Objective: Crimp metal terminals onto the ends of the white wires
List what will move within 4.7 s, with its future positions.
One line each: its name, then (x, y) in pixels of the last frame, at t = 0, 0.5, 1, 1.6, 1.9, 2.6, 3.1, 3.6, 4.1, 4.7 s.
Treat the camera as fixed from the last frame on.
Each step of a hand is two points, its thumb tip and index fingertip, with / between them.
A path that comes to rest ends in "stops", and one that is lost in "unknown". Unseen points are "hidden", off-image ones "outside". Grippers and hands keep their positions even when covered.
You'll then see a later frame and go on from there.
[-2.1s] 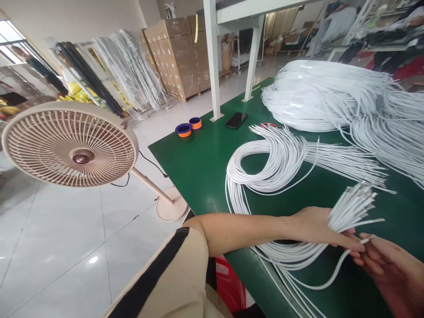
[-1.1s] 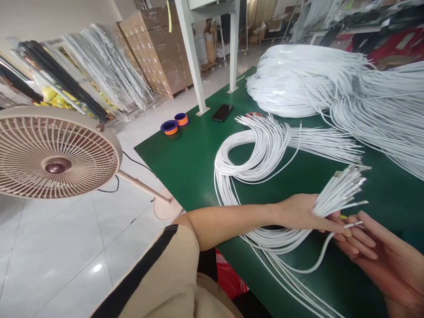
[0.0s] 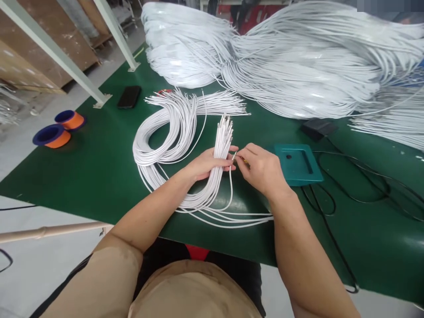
single white wire: (231, 196) (229, 194) (228, 193) (229, 190) (249, 171) hidden hidden hidden hidden hidden
left hand: (233, 163)/(237, 149) (233, 163)/(231, 150) (231, 165)/(230, 154) (231, 159)/(227, 146) (230, 155)/(227, 149) (239, 163)/(234, 159) (238, 159)/(229, 154) (237, 161)/(229, 155) (236, 158)/(231, 149) (235, 161)/(235, 144)
right hand: (239, 155)/(238, 160) (252, 158)/(248, 157) (252, 156)/(249, 155) (223, 168)/(223, 172) (221, 192)/(221, 198) (239, 147)/(238, 152) (240, 150)/(243, 157) (241, 144)/(238, 156) (236, 150)/(234, 152) (242, 150)/(240, 156)

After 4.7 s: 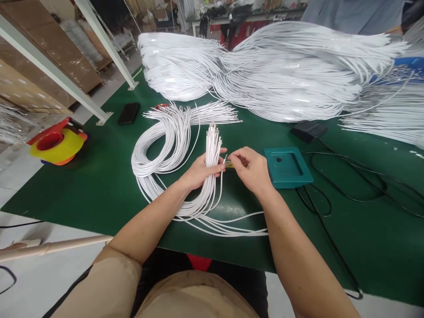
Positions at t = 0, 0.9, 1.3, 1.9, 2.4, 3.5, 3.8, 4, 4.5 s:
single white wire: (221, 193) (221, 193) (220, 195) (220, 196) (221, 195) (222, 195) (221, 194) (219, 194) (218, 181)
left hand: (226, 167)/(226, 151) (227, 169)/(228, 153) (227, 168)/(225, 155) (224, 168)/(222, 156) (226, 171)/(226, 159) (224, 171)/(223, 159) (222, 170)/(220, 158) (222, 167)/(218, 155) (224, 167)/(219, 159)
right hand: (232, 156)/(231, 162) (228, 159)/(226, 160) (230, 159)/(226, 161) (235, 161)/(232, 161) (228, 162)/(227, 168) (245, 157)/(243, 153) (254, 153)/(256, 145) (224, 165)/(224, 169) (220, 178)/(225, 188)

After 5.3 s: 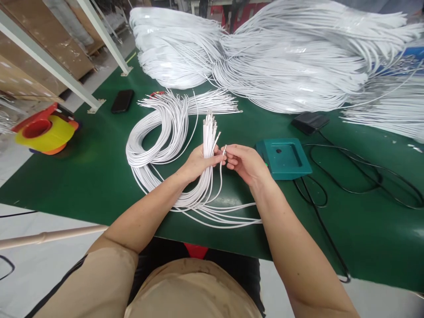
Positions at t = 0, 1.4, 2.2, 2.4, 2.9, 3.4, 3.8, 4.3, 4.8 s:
single white wire: (221, 184) (222, 184) (223, 186) (222, 185) (234, 168) hidden hidden hidden hidden
left hand: (226, 157)/(218, 153) (224, 159)/(223, 147) (223, 163)/(223, 152) (222, 161)/(220, 150) (221, 158)/(218, 147) (227, 164)/(222, 154) (227, 159)/(218, 151) (230, 162)/(221, 154) (226, 158)/(223, 141)
right hand: (224, 147)/(230, 154) (234, 151)/(232, 150) (253, 145)/(255, 139) (257, 143)/(260, 136) (210, 190)/(216, 197) (221, 148)/(224, 153) (224, 147)/(228, 153) (226, 142)/(228, 154) (226, 144)/(224, 147)

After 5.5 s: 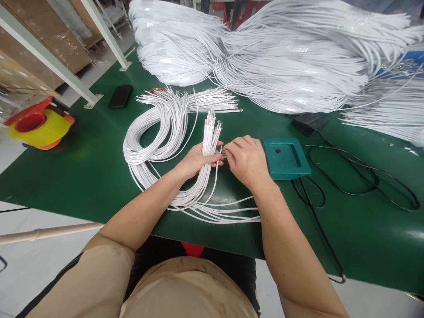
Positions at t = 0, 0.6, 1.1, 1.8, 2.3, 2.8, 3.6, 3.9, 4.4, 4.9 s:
single white wire: (215, 184) (215, 183) (214, 184) (206, 209) hidden hidden hidden hidden hidden hidden
left hand: (223, 156)/(222, 145) (223, 161)/(222, 149) (222, 161)/(220, 149) (221, 154)/(218, 147) (229, 164)/(221, 159) (226, 156)/(215, 152) (227, 157)/(221, 145) (225, 157)/(225, 139) (226, 158)/(226, 146) (223, 157)/(221, 147)
right hand: (229, 149)/(226, 151) (241, 154)/(236, 152) (255, 143)/(259, 132) (208, 201)/(216, 212) (227, 144)/(229, 149) (224, 148)/(229, 154) (228, 138)/(227, 151) (224, 145)/(222, 148) (228, 152)/(227, 155) (231, 150)/(228, 153)

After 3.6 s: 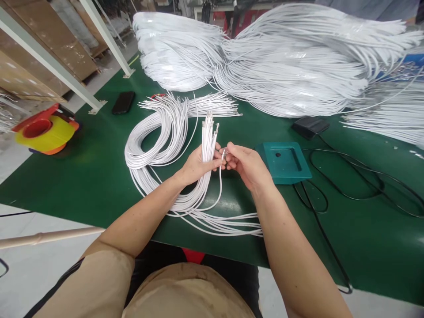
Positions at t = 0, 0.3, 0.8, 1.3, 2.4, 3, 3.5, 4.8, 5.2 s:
left hand: (225, 161)/(220, 149) (224, 161)/(224, 144) (225, 162)/(225, 150) (222, 161)/(220, 151) (223, 166)/(221, 154) (220, 160)/(215, 147) (220, 159)/(217, 152) (230, 165)/(222, 159) (225, 161)/(217, 154)
right hand: (226, 143)/(225, 156) (223, 150)/(220, 153) (227, 157)/(226, 160) (230, 155)/(227, 157) (239, 155)/(237, 151) (209, 169)/(210, 175) (220, 161)/(219, 172) (228, 143)/(225, 155) (227, 145)/(222, 151)

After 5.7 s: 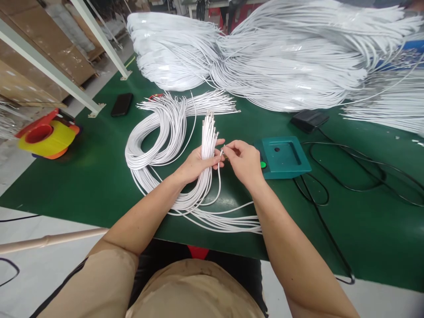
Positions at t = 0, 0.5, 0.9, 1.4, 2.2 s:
single white wire: (219, 185) (219, 186) (218, 186) (218, 187) (201, 200)
left hand: (222, 157)/(223, 142) (223, 160)/(221, 148) (222, 163)/(220, 151) (222, 164)/(220, 153) (218, 161)/(218, 150)
right hand: (225, 147)/(223, 154) (238, 153)/(235, 153) (245, 153)/(238, 156) (255, 142)/(258, 135) (206, 197)/(213, 207)

